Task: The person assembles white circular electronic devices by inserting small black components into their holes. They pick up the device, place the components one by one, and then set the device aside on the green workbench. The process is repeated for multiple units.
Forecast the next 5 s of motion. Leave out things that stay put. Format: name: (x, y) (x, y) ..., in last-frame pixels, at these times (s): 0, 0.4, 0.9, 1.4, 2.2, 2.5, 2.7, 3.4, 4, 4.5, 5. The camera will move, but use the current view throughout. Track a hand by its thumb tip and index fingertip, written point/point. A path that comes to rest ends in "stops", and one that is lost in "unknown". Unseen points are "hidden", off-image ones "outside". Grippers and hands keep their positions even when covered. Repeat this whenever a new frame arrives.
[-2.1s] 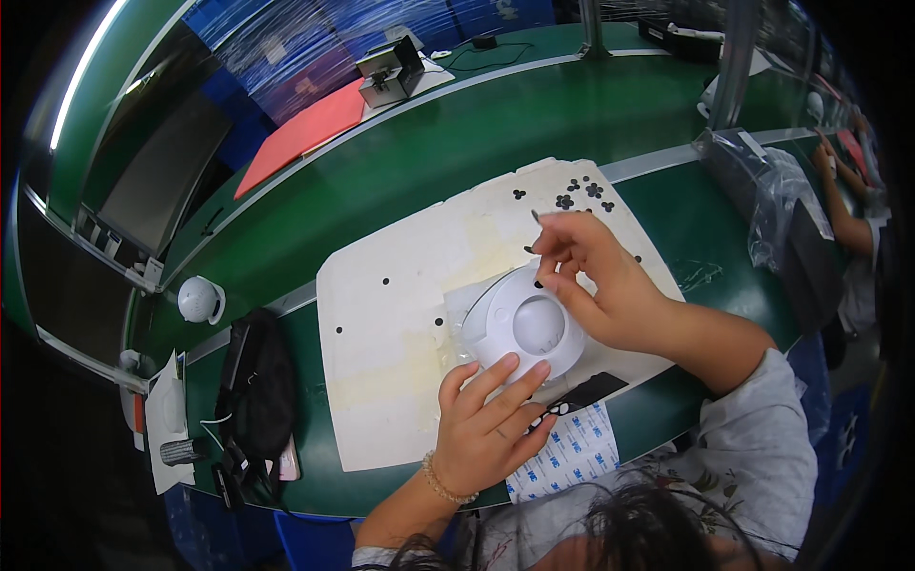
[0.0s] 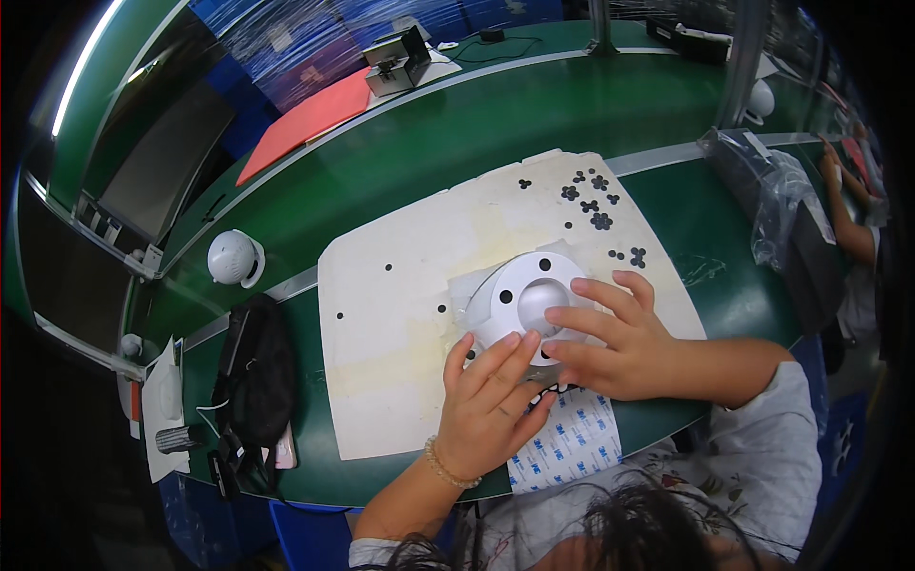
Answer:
white round device with ring base: (532, 303) (537, 309) (537, 309) (537, 309) (537, 309) (537, 309) (537, 309) (540, 308) (541, 307) (541, 306) (552, 231)
black strip of adhesive pads: (558, 390) (572, 389) (580, 397) (559, 408) (582, 405) (577, 403) (577, 405) (586, 392) stops
left hand: (542, 397)/(538, 387) (541, 410)/(537, 394) (542, 420)/(543, 405) (548, 419)/(539, 408) (551, 424)/(549, 408) (549, 421)/(543, 413) (548, 420)/(540, 415) (537, 399)/(529, 396) (537, 398)/(529, 395) unknown
right hand: (565, 371)/(559, 349) (583, 408)/(568, 355) (584, 412)/(563, 379) (585, 418)/(565, 385) (578, 428)/(561, 390) (576, 421)/(564, 397) (576, 426)/(566, 403) (595, 328)/(589, 318) (592, 329)/(584, 323) (591, 335)/(583, 317) (606, 209)/(589, 212)

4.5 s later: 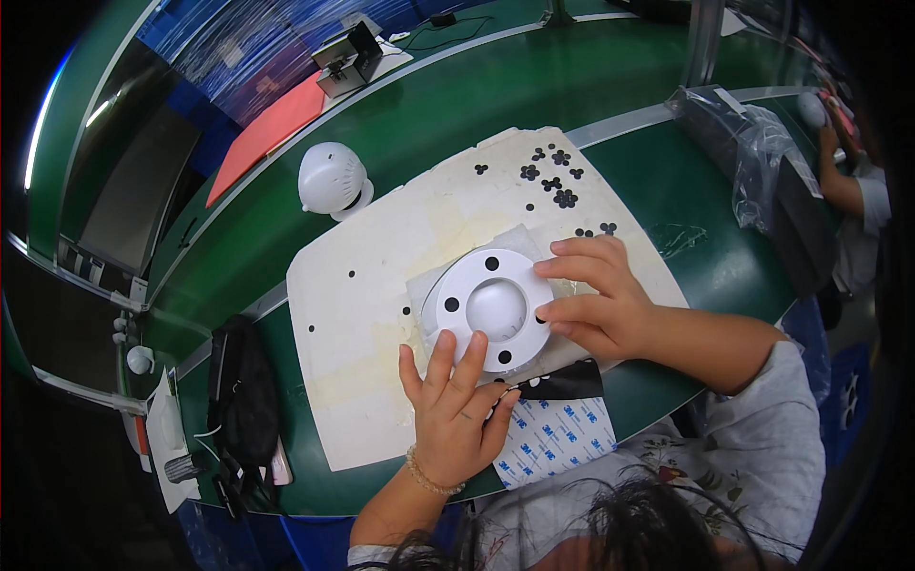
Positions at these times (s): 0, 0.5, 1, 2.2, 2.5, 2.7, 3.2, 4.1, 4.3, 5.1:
white round device with ring base: (489, 307) (501, 220) (554, 78) (715, 34) stops
white round device with ring base: (333, 180) (333, 180) (333, 180) (482, 307) (483, 301) stops
black strip of adhesive pads: (559, 384) (558, 386) (559, 387) (559, 387) (536, 397) (525, 391) (535, 400) (507, 401) (513, 402) (560, 379)
right hand: (558, 327)/(547, 308) (563, 187)/(546, 192) (521, 136)/(524, 132) (516, 270)/(511, 255) (544, 403)/(517, 362) (536, 409)/(510, 382) (539, 417)/(517, 396) (541, 412)/(510, 413) (545, 404)/(513, 386) (517, 254)/(493, 160)

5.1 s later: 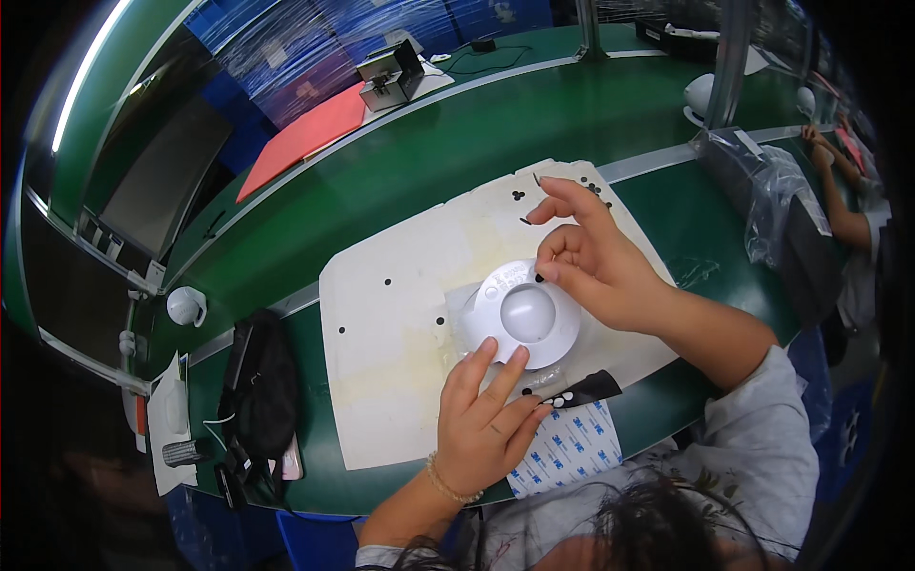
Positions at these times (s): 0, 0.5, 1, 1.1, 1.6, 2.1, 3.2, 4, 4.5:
small black round pad: (525, 221) (529, 239) (532, 262) (544, 265) (503, 307) stops
small black round pad: (538, 180) (539, 190) (553, 248) (540, 245) (478, 232) (488, 269) (535, 365) stops
right hand: (555, 273)/(541, 189) (557, 275)/(537, 197) (564, 289)/(542, 248) (561, 281)/(547, 218) (520, 300)/(485, 237) (521, 316)/(488, 281) (546, 365)/(544, 358) (580, 422)/(556, 376) (573, 420)/(558, 393)

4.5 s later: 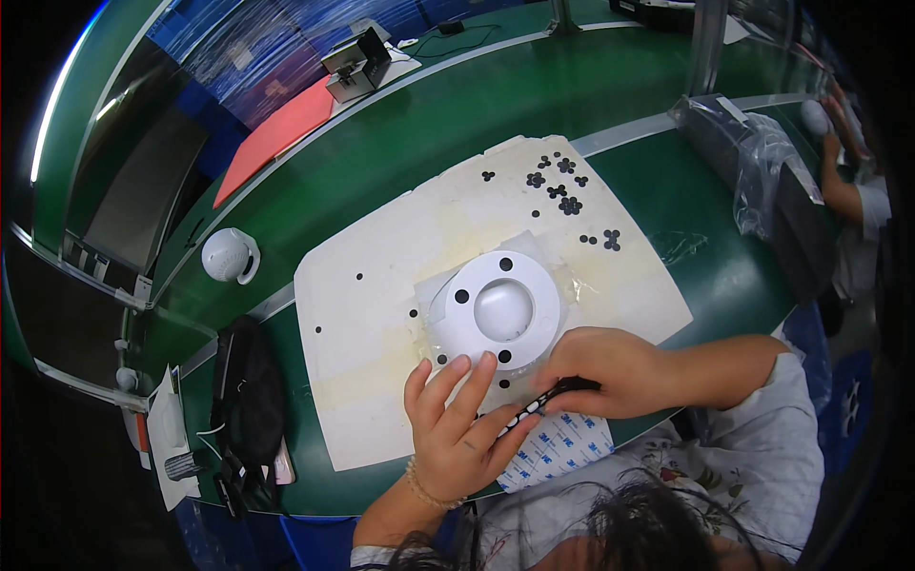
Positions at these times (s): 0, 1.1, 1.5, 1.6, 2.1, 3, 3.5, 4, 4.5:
white round device with ring base: (499, 310) (499, 309) (500, 309) (499, 310) (503, 130) (665, 55) stops
white round device with ring base: (229, 256) (229, 256) (229, 256) (229, 256) (229, 256) (289, 191) (358, 178) (481, 321) (487, 304)
black strip of adhesive pads: (552, 394) (552, 381) (552, 377) (552, 377) (554, 386) (543, 410) (548, 417) (547, 404) (535, 398)
right hand: (556, 412)/(538, 385) (558, 329)/(558, 316) (567, 328)/(565, 301) (566, 319)/(562, 281) (548, 141)/(538, 132) (324, 249)/(327, 221) (386, 162)/(392, 157) (509, 268)/(506, 267) (543, 397)/(532, 359)

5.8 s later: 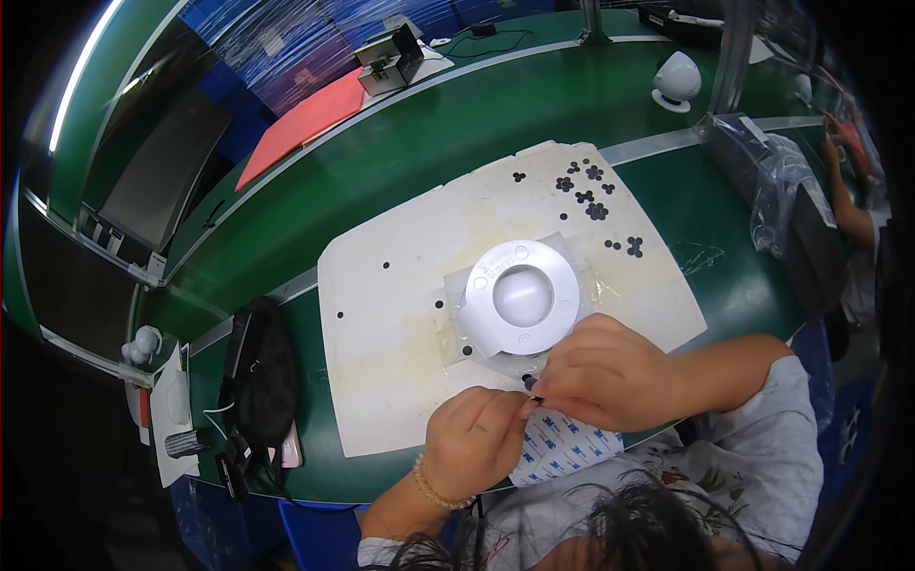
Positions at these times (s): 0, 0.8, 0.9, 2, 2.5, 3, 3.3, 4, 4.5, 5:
white round device with ring base: (519, 295) (519, 295) (519, 295) (527, 308) (523, 309) (517, 323) (515, 321) (510, 315) (518, 300) (518, 301)
black strip of adhesive pads: (536, 401) (568, 384) (568, 384) (571, 376) stops
small black round pad: hidden hidden hidden (513, 215) (520, 240) (496, 299) (495, 301) (482, 279) (495, 294) (495, 294)
small black round pad: hidden (531, 343) (531, 341) (521, 172) (530, 228) (474, 236) (473, 246) (517, 307) (545, 346) (543, 348)
left hand: (522, 405)/(523, 398) (538, 408)/(530, 398) (537, 408)/(530, 399) (540, 402)/(533, 395) (537, 402)/(530, 396) (541, 403)/(538, 396) (542, 402)/(537, 397) (541, 401)/(538, 392) (541, 396)/(536, 385) (538, 394)/(536, 384)
right hand: (554, 410)/(537, 391) (576, 402)/(537, 347) (576, 401)/(535, 346) (554, 260)/(521, 177) (558, 272)/(522, 226) (520, 296)/(482, 247) (520, 296)/(481, 252) (530, 317)/(500, 292) (552, 347)/(553, 339) (552, 350)/(555, 341)

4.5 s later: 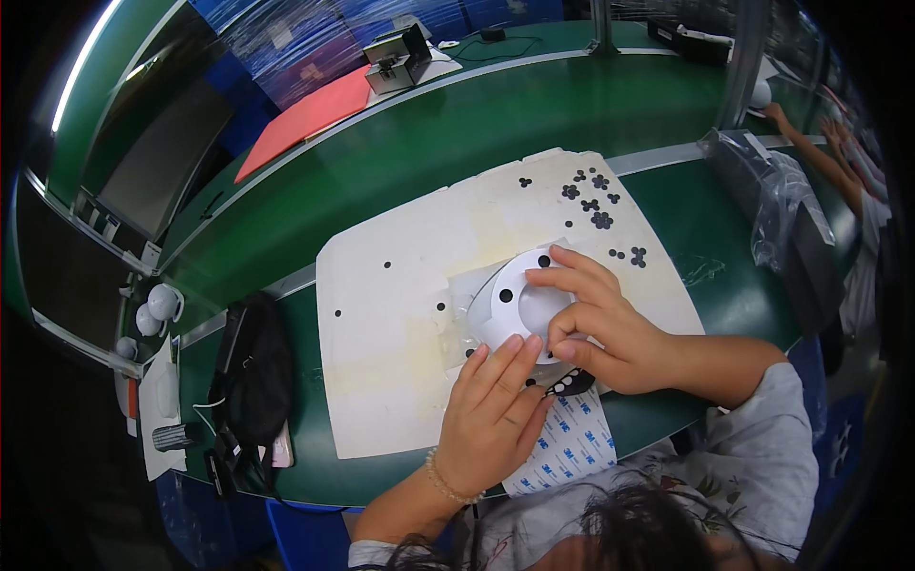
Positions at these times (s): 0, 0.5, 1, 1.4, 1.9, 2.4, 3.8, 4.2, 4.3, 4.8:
white round device with ring base: (525, 305) (524, 306) (532, 309) (532, 312) (533, 310) (535, 305) (594, 103) stops
black strip of adhesive pads: (570, 384) (568, 382) (573, 393) (557, 395) (567, 375) (566, 374) (563, 368) (546, 368) (539, 368) (527, 365)
left hand: (543, 402)/(539, 392) (540, 400)/(539, 390) (537, 405)/(530, 392) (528, 410)/(522, 401) (533, 401)/(528, 392) (531, 401)/(528, 394) (531, 377)/(528, 364) (520, 373)/(514, 361) (516, 373)/(510, 361) (489, 372)/(489, 352)
right hand: (559, 354)/(559, 345) (558, 356)/(560, 348) (582, 405)/(572, 370) (594, 397)/(588, 382) (592, 325)/(583, 314) (588, 327)/(579, 317) (593, 143)/(588, 137) (560, 295)/(549, 265) (560, 380)/(543, 335) (547, 371)/(529, 332)

